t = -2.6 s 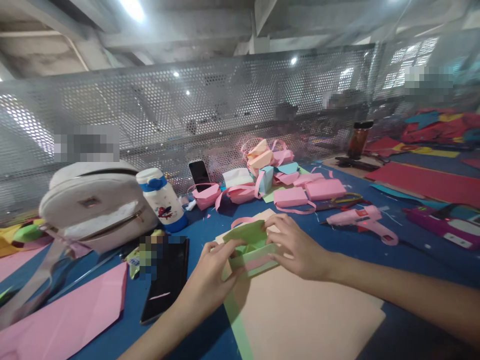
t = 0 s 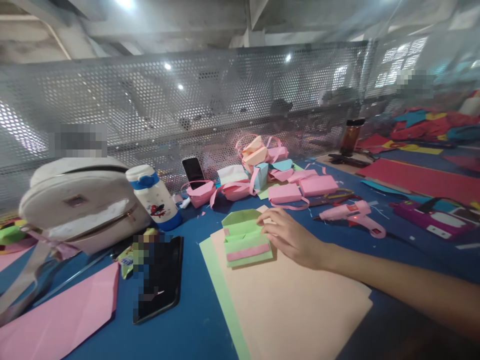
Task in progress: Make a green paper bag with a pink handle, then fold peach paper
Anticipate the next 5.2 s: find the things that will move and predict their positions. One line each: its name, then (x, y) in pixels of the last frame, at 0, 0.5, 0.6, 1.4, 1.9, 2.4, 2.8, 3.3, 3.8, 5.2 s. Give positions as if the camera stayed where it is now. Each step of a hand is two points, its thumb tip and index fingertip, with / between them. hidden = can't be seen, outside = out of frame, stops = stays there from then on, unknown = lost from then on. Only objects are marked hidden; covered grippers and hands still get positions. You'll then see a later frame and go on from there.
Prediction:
green paper bag with pink handle: (246, 240) (243, 235) (238, 235) (222, 239) (224, 238) (226, 238) (231, 239) (234, 240) (233, 241) (229, 241)
right hand: (269, 235)/(263, 241) (258, 230)/(264, 239) (255, 230)/(259, 239) (251, 238)/(250, 248) (253, 237)/(267, 257) (247, 250)/(250, 254) (244, 254)/(241, 253) (246, 245)/(248, 250) (260, 233)/(259, 241) (249, 246)/(259, 248)

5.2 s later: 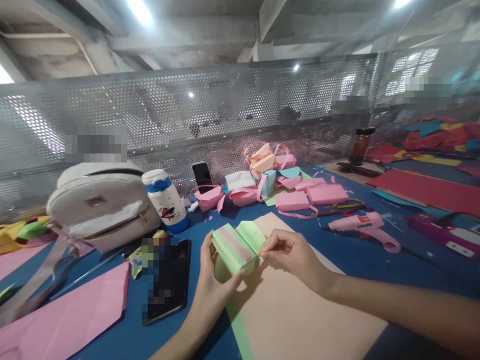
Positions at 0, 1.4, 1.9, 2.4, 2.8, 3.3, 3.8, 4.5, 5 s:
green paper bag with pink handle: (238, 247) (233, 246) (241, 250) (250, 259) (259, 267) (259, 269) (255, 263) (259, 263) (260, 264)
left hand: (241, 263)/(215, 231) (237, 261)/(213, 229) (242, 266)/(216, 228) (249, 283)/(229, 233) (264, 294)/(250, 242) (255, 297)/(252, 262) (246, 288)/(249, 254) (244, 289)/(258, 269) (248, 287)/(256, 257)

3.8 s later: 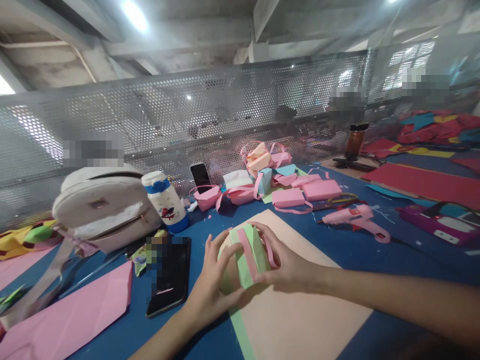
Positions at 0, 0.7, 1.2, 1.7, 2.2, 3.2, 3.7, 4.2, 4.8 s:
green paper bag with pink handle: (250, 256) (254, 256) (254, 257) (246, 253) (251, 256) (253, 261) (252, 262) (243, 264) (243, 259)
left hand: (242, 281)/(244, 248) (240, 281)/(253, 262) (244, 280)/(250, 250) (250, 277)/(228, 233) (252, 277)/(237, 236) (252, 284)/(248, 245) (249, 281)/(232, 230) (243, 256)/(237, 245) (246, 265)/(232, 240)
right hand: (255, 285)/(248, 225) (257, 245)/(251, 218) (259, 243)/(252, 217) (255, 246)/(243, 230) (254, 242)/(243, 235) (254, 256)/(245, 249) (252, 264)/(246, 259) (256, 239)/(262, 231) (236, 221)/(223, 212)

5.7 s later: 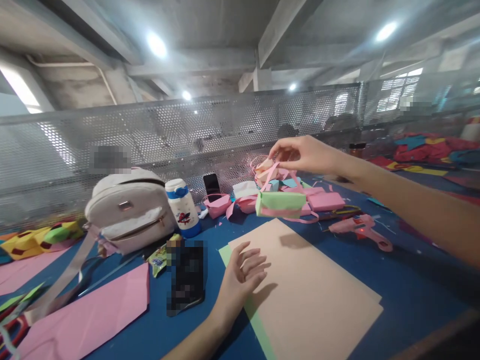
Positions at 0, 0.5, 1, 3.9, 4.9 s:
green paper bag with pink handle: (281, 205) (298, 184) (288, 192) stops
peach paper sheet: (299, 287) (299, 287) (299, 287) (299, 287) (301, 263)
left hand: (266, 269)/(251, 244) (263, 266)/(253, 246) (269, 270)/(265, 256) (290, 331)/(291, 300) (252, 274)/(240, 236)
right hand: (277, 166)/(271, 162) (294, 164)/(290, 164) (286, 176)/(283, 175) (318, 239)/(304, 230) (306, 237)/(294, 221)

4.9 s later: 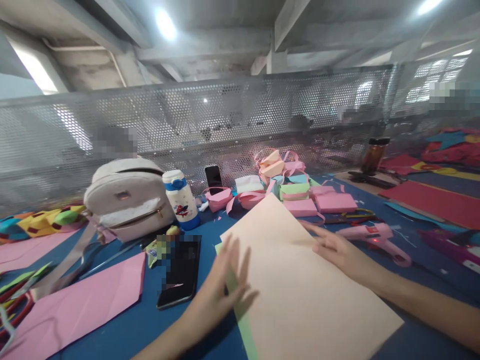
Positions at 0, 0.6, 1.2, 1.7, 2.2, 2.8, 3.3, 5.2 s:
peach paper sheet: (299, 280) (284, 282) (286, 291) (288, 301) (280, 300) (282, 308) (284, 304) (292, 289)
left hand: (244, 278)/(235, 236) (244, 254)/(248, 246) (228, 258)/(238, 230) (262, 293)/(264, 256) (263, 309)/(268, 263) (270, 322)/(269, 267) (268, 323)/(257, 264) (250, 293)/(262, 265)
right hand: (308, 244)/(297, 223) (293, 247)/(280, 239) (286, 241)/(277, 249) (276, 283)/(260, 253) (280, 289)/(263, 259) (282, 289)/(265, 256) (285, 289)/(266, 254) unknown

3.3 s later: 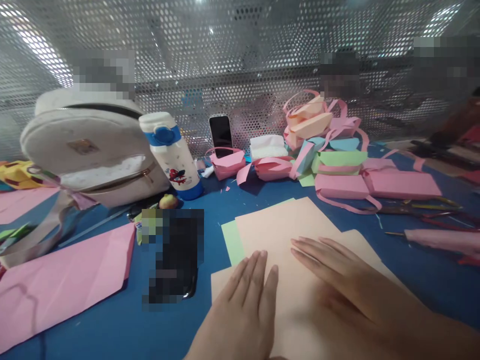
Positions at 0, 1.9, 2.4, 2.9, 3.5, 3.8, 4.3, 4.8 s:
peach paper sheet: (304, 300) (347, 329) (342, 331) outside outside outside outside outside
left hand: (296, 351)/(283, 266) (272, 309)/(293, 273) (257, 313)/(296, 297) outside/(316, 354) outside outside outside outside

